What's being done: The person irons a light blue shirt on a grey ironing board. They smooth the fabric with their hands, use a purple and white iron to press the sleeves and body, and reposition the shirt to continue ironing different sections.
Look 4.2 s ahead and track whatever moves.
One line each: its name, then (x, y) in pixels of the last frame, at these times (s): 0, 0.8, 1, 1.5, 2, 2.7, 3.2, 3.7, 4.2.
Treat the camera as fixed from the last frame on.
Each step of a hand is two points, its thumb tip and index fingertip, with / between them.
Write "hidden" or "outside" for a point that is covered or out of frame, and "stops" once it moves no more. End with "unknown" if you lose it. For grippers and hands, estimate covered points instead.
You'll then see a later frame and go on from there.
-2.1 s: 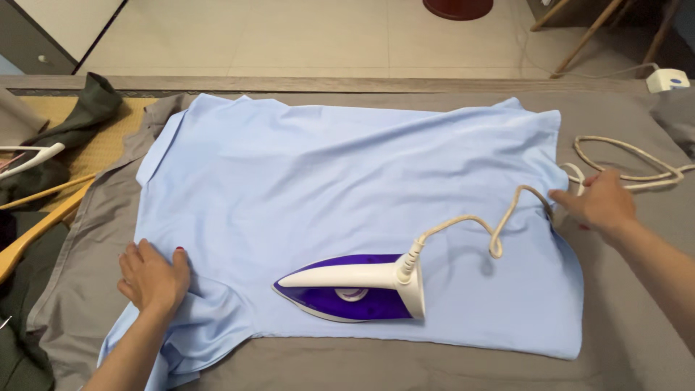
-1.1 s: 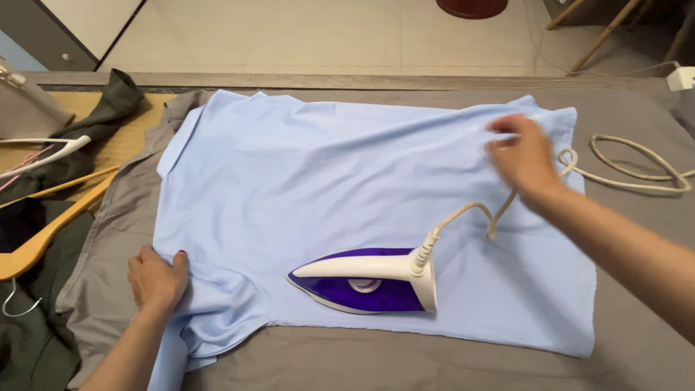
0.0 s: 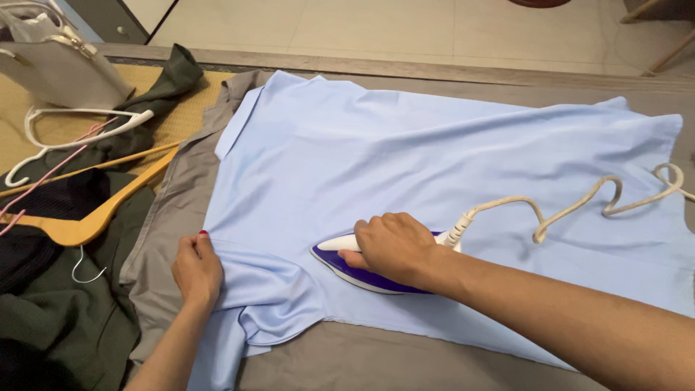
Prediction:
purple and white iron: (382, 258) (349, 250) (340, 247) (323, 237) (309, 231) (287, 224) (283, 220) (284, 223) (279, 218)
light blue shirt: (418, 201) (407, 199) (407, 199) (402, 198) (397, 196) (386, 197) stops
left hand: (203, 234)/(202, 243) (202, 221)/(205, 232) (205, 218)/(207, 233) (203, 221)/(205, 230) (204, 222)/(204, 232) (205, 234)/(203, 249) (204, 242)/(206, 254) stops
right hand: (343, 259)/(377, 245) (305, 246)/(339, 235) (298, 244)/(332, 234) (283, 241)/(308, 226) (268, 234)/(295, 221) (236, 226)/(264, 213) (234, 221)/(260, 206) (236, 232)/(263, 214) (229, 219)/(254, 205)

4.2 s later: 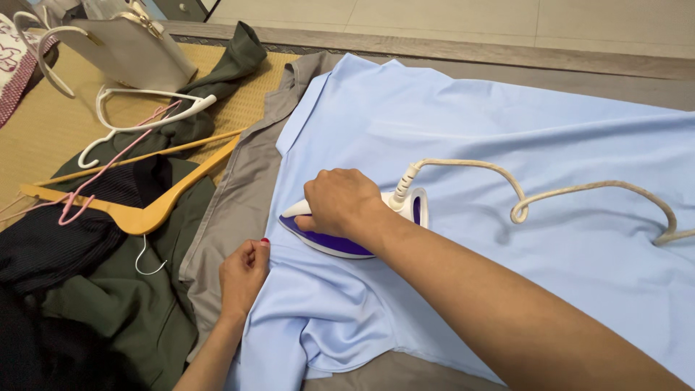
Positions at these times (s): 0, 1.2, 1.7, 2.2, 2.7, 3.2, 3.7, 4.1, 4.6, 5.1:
purple and white iron: (350, 223) (350, 205) (356, 188) (350, 213) (348, 185) (357, 192) (394, 238) (432, 218) (476, 252) (540, 275)
light blue shirt: (478, 213) (475, 210) (471, 208) (468, 206) (465, 203) (467, 204) (467, 212) (470, 215) (475, 225) (475, 225)
left hand: (265, 242)/(266, 255) (265, 242)/(267, 253) (265, 241)/(267, 253) (266, 240)/(267, 253) (265, 242)/(268, 256) (262, 206)/(262, 230) (273, 187)/(267, 197) (271, 187)/(266, 198) (299, 197)/(280, 177) (390, 259)/(374, 222)
right hand: (301, 224)/(327, 209) (301, 210)/(324, 192) (305, 181)/(329, 166) (301, 222)/(322, 199) (300, 182)/(321, 171) (303, 187)/(327, 172) (342, 236)/(371, 228) (383, 208)/(417, 199) (427, 244)/(469, 242) (489, 266)/(537, 265)

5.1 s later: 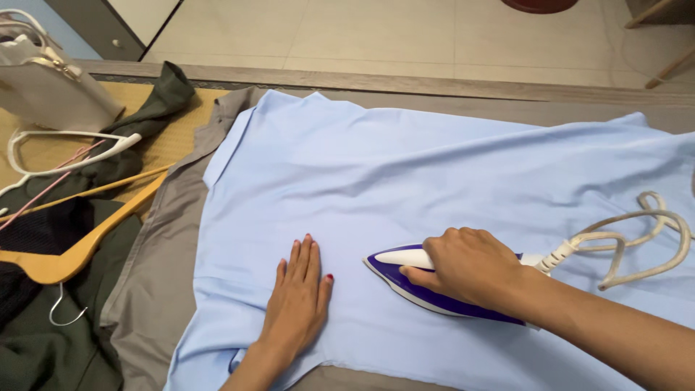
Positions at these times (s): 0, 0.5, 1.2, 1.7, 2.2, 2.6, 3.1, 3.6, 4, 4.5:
purple and white iron: (451, 278) (539, 297) (665, 309) (689, 358) (644, 379) (536, 356) (465, 280) (468, 250) (536, 323) (571, 254)
left hand: (326, 279)/(309, 244) (356, 301)/(341, 262) (365, 316)/(350, 277) (360, 315)/(345, 276) (360, 315)/(345, 276) (358, 314)/(341, 275) (357, 306)/(339, 268) (369, 311)/(350, 271) (393, 322)/(377, 280) (389, 320)/(373, 280)
right hand: (407, 274)/(450, 270) (491, 291)/(531, 284) (628, 297)/(661, 291) (671, 368)/(685, 348) outside/(654, 381) (496, 366)/(536, 349) (423, 278)/(462, 265) (425, 234)/(464, 229) (491, 321)/(529, 310) (529, 238)/(569, 234)

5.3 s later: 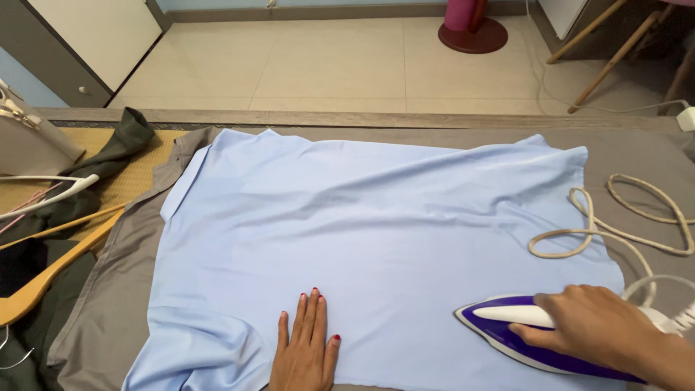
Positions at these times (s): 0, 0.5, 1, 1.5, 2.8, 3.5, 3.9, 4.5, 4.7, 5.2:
purple and white iron: (548, 331) (577, 285) (594, 250) (596, 300) (525, 260) (499, 259) (476, 312) (458, 288) (447, 257) (436, 229)
left hand: (332, 337)/(317, 300) (331, 336)/(316, 300) (333, 335)/(318, 299) (330, 336)/(316, 299) (334, 337)/(318, 300) (331, 337)/(317, 299) (332, 333)/(317, 296) (287, 300)/(260, 272) (276, 293)/(248, 268) (237, 272)/(219, 248)
right hand: (518, 333)/(553, 323) (544, 273)/(578, 266) (564, 232)/(604, 242) (567, 294)/(594, 290) (491, 255)/(527, 247) (462, 250)/(495, 247) (441, 317)/(480, 304) (423, 285)/(461, 274) (413, 250)/(450, 241) (401, 221)/(439, 219)

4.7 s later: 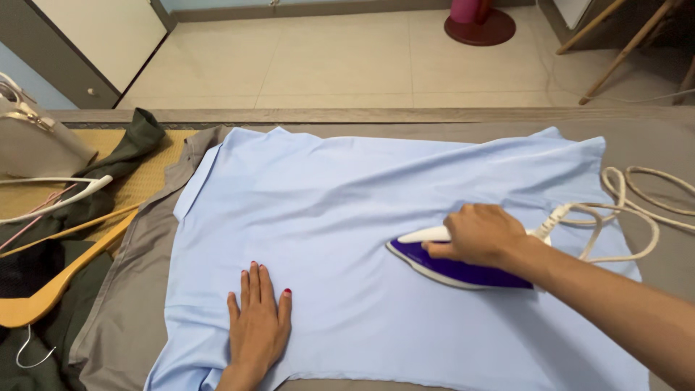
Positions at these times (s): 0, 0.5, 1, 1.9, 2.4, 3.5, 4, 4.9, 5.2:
purple and white iron: (462, 256) (449, 228) (416, 269) (375, 229) (362, 254) (299, 254) (267, 242) (274, 238) (254, 236)
light blue shirt: (386, 255) (386, 255) (381, 255) (375, 248) stops
left hand: (287, 295)/(258, 269) (247, 274)/(229, 249) (205, 257)/(201, 242) (186, 200)/(188, 202) (185, 201)/(187, 201) (179, 229)/(179, 236) (176, 231)/(176, 239) (171, 232)/(172, 239) (170, 232)/(172, 240)
right hand: (427, 250)/(464, 241) (414, 221)/(452, 218) (382, 275)/(420, 260) (343, 226)/(379, 219) (327, 257)/(365, 248) (263, 259)/(289, 242) (229, 243)/(247, 229) (233, 237)/(256, 225) (209, 236)/(231, 226)

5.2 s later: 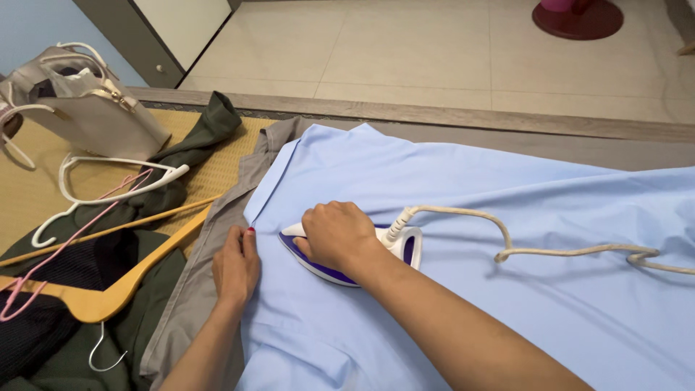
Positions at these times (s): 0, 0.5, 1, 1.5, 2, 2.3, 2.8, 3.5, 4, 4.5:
purple and white iron: (347, 250) (360, 255) (443, 267) (527, 276) (570, 310) (595, 293) (654, 328) outside outside outside
light blue shirt: (472, 274) (475, 272) (475, 275) (474, 277) (472, 278) (471, 282) (478, 291) stops
left hand: (249, 231)/(248, 239) (248, 231)/(248, 238) (247, 231)/(247, 237) (247, 231)/(247, 238) (249, 231)/(247, 238) (253, 239)/(241, 238) (416, 301)/(405, 263) (489, 333)/(480, 290) (503, 338)/(495, 294) (506, 340)/(497, 297)
right hand: (298, 246)/(321, 235) (307, 247)/(331, 235) (400, 249)/(431, 238) (482, 253)/(510, 246) (526, 294)/(556, 282) (548, 269)/(578, 256) (602, 295)/(638, 287) outside outside outside

